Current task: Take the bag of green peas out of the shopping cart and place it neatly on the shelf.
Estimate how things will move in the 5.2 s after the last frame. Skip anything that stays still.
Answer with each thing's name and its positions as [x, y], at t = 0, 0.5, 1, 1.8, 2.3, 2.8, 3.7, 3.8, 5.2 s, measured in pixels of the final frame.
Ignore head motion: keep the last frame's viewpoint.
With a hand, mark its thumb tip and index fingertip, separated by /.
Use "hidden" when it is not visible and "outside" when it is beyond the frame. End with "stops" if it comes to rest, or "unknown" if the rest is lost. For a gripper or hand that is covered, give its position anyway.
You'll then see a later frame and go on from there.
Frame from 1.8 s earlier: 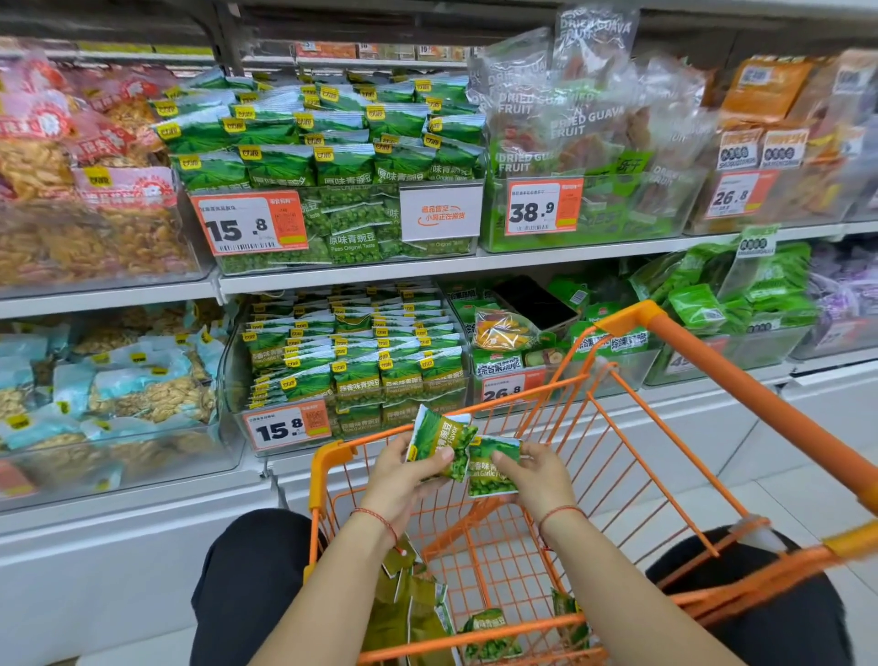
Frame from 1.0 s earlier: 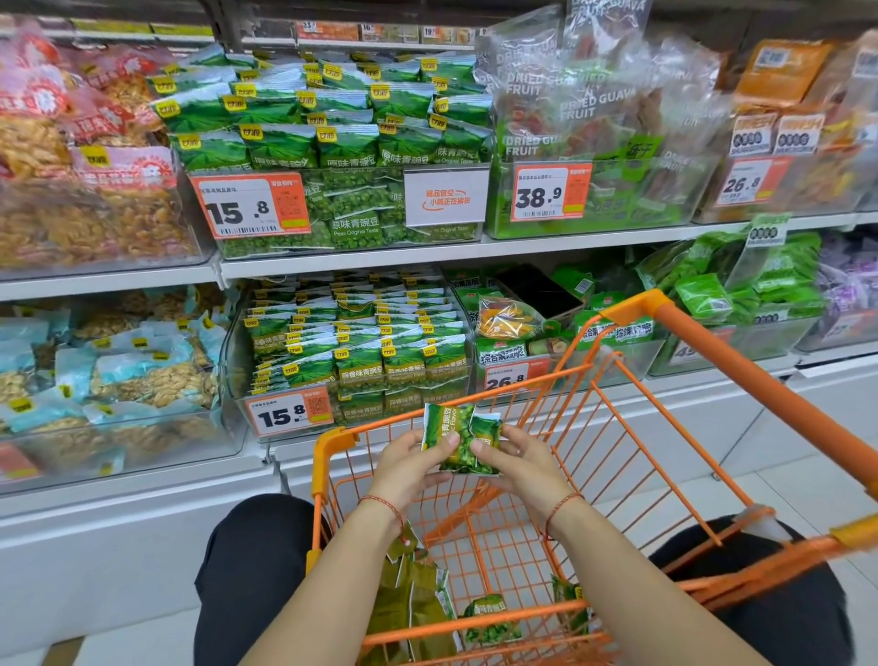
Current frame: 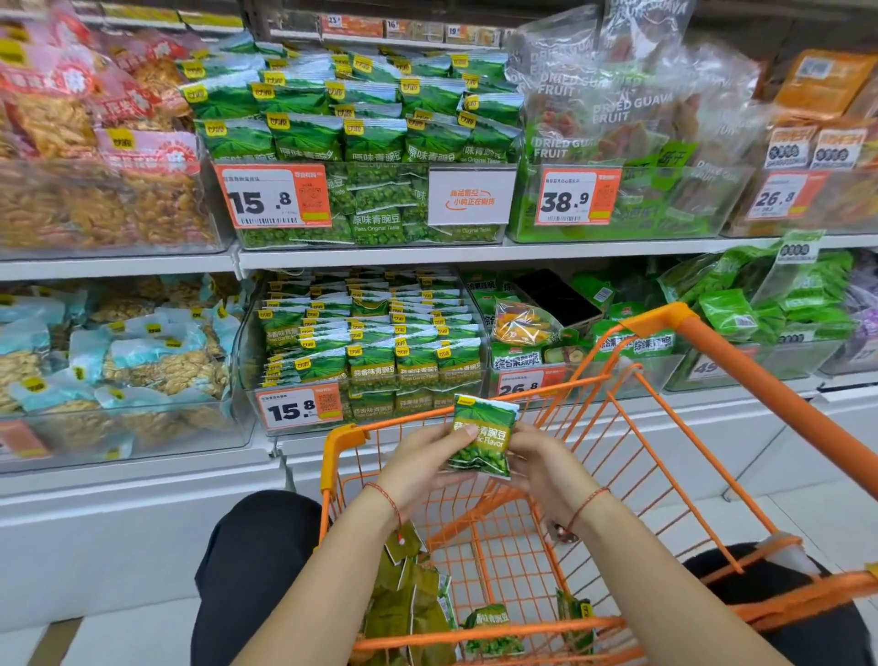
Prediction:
bunch of green pea packets: [483, 435] [341, 384] [278, 314] [280, 339] [277, 339] [280, 349] stops
left hand: [476, 429]/[484, 430] [335, 384]/[337, 366] [245, 327]/[237, 316] [214, 342]/[216, 328] [210, 353]/[219, 341] [205, 358]/[216, 344] [416, 481]/[424, 473] [404, 515]/[397, 511] [482, 465]/[466, 432]
right hand: [500, 443]/[479, 428] [339, 356]/[332, 380] [279, 346]/[278, 317] [269, 353]/[275, 313] [265, 348]/[274, 315] [268, 353]/[275, 329] [483, 500]/[481, 489] [514, 540]/[516, 522] [486, 402]/[479, 408]

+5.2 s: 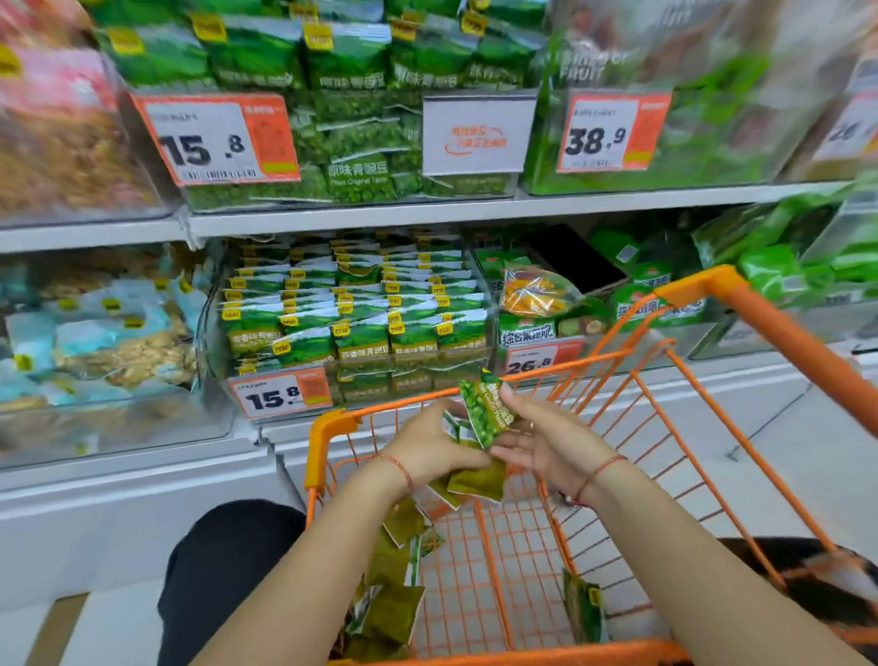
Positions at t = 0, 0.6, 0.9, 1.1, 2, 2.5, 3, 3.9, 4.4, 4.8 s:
bunch of green pea packets: [475, 439] [470, 450] [486, 465] [484, 450] [517, 450] [503, 427] [495, 431] [474, 415] [481, 424] [480, 424]
left hand: [492, 459]/[473, 418] [465, 476]/[477, 427] [486, 496]/[495, 448] [480, 475]/[472, 428] [490, 459]/[523, 437] [453, 430]/[507, 421] [483, 426]/[469, 394] [465, 416]/[469, 395] [481, 423]/[484, 407] [484, 419]/[470, 369]
right hand: [496, 391]/[488, 396] [516, 400]/[515, 406] [538, 390]/[541, 400] [542, 385]/[531, 388] [523, 413]/[498, 427] [522, 412]/[501, 411] [504, 416]/[508, 406] [508, 404]/[492, 393] [516, 388]/[488, 395] [503, 414]/[486, 394]

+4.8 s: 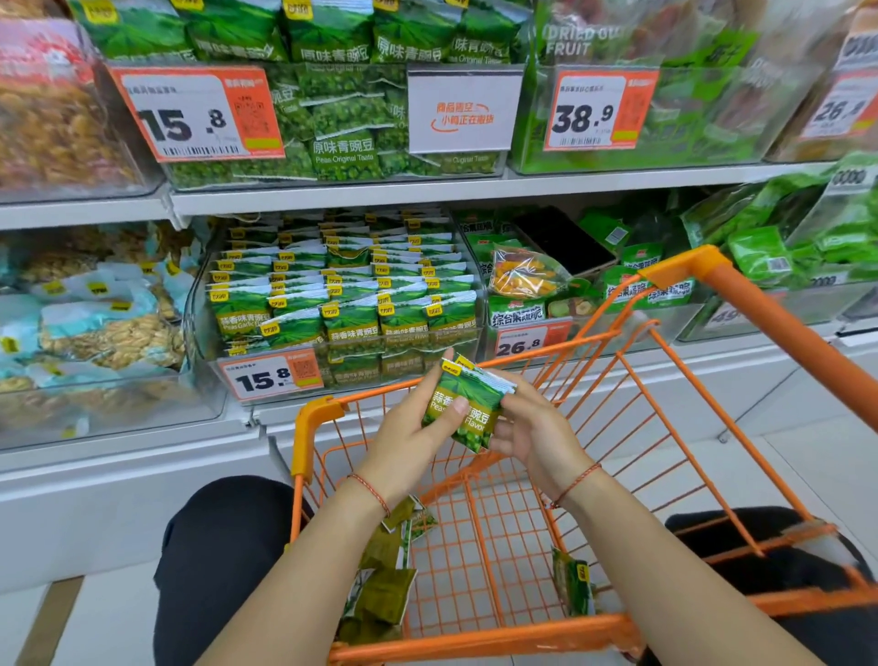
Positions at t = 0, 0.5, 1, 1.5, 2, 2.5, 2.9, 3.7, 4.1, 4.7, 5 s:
bunch of green pea packets: [468, 402] [442, 392] [226, 358] [229, 310] [230, 318] [227, 327] [235, 332] hidden hidden [232, 336] [232, 336]
left hand: [471, 397]/[457, 348] [446, 381]/[439, 317] [230, 349]/[211, 279] [85, 349]/[100, 314] [106, 349]/[116, 315] [174, 350]/[174, 319] [186, 341]/[194, 314] [297, 338]/[251, 275] [290, 325]/[249, 264] [411, 552]/[415, 491] [379, 547]/[426, 489]
right hand: [490, 393]/[473, 374] [489, 345]/[444, 365] [233, 375]/[231, 350] [227, 317]/[234, 291] [232, 324]/[233, 289] [227, 348]/[208, 295] [227, 335]/[223, 303] [299, 327]/[305, 308] [324, 311]/[320, 289] [502, 486]/[502, 473] [484, 509]/[494, 504]

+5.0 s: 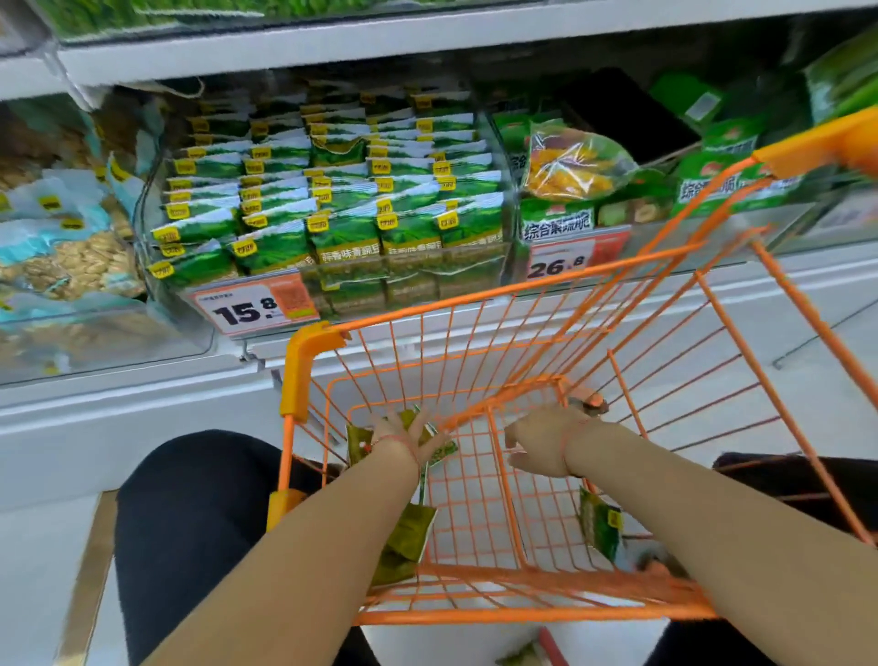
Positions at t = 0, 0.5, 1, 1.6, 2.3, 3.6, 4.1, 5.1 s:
bunch of green pea packets: [398, 439] [438, 454] [500, 356] [494, 365] [514, 368] [509, 358] [509, 344] [500, 346]
left hand: [394, 484]/[444, 424] [412, 468]/[463, 421] [532, 338]/[543, 326] [510, 337]/[532, 336] [507, 342]/[511, 344] [472, 333]/[486, 329] [460, 319]/[479, 312] [484, 325]/[485, 315]
right hand: [507, 449]/[519, 443] [494, 434]/[502, 429] [536, 285]/[530, 314] [518, 355]/[494, 361] [521, 373]/[527, 353] [550, 348]/[559, 338] [548, 352]/[541, 338] [520, 328]/[506, 321]

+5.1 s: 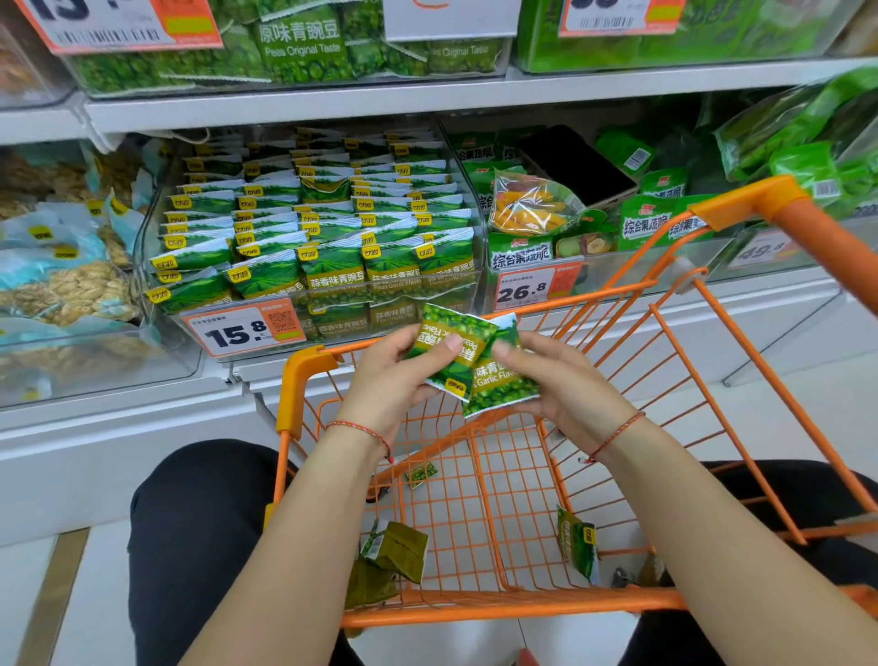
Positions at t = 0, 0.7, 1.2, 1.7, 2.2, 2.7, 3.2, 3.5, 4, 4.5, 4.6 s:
bunch of green pea packets: [473, 360] [470, 356] [478, 345] [467, 331] [276, 249] [225, 164] [197, 174] [206, 173] [215, 170] stops
left hand: [459, 341]/[460, 332] [456, 345]/[451, 300] [473, 320]/[463, 344] [462, 296]/[449, 298] [222, 223]/[241, 208] [214, 223]/[190, 206] [214, 228]/[194, 222] [194, 209]/[167, 183] [184, 181]/[186, 125] [186, 190]/[191, 136] [185, 189]/[191, 134]
right hand: [490, 343]/[479, 338] [489, 341]/[508, 323] [499, 343]/[494, 318] [497, 305]/[485, 305] [259, 277]/[306, 256] [183, 169]/[244, 141] [155, 189]/[212, 147] [190, 195]/[218, 158] [199, 178]/[217, 152] [202, 174]/[221, 138] [207, 184]/[222, 138]

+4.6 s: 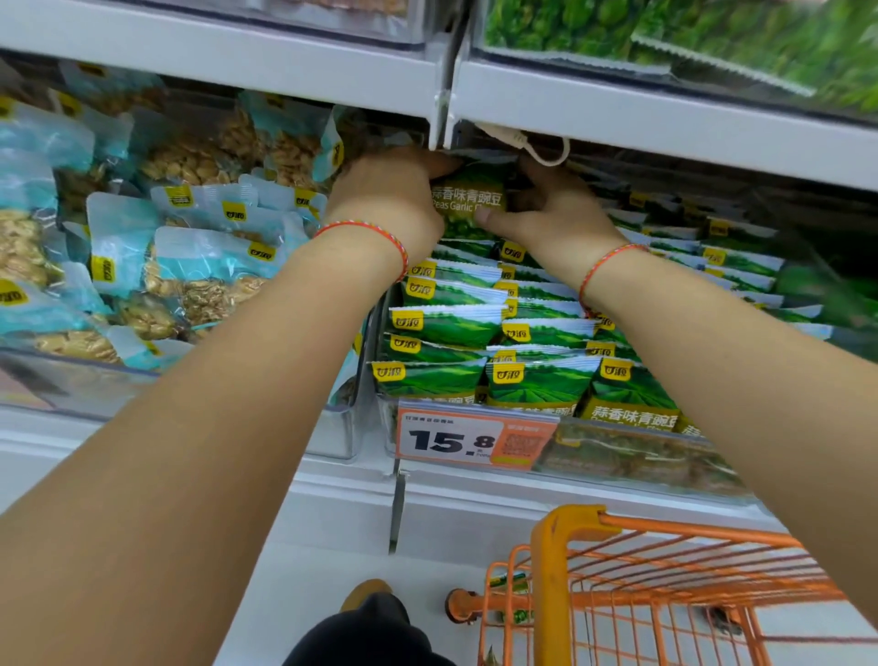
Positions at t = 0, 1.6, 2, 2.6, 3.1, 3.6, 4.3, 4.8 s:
bunch of green pea packets: [469, 196] [487, 204] stops

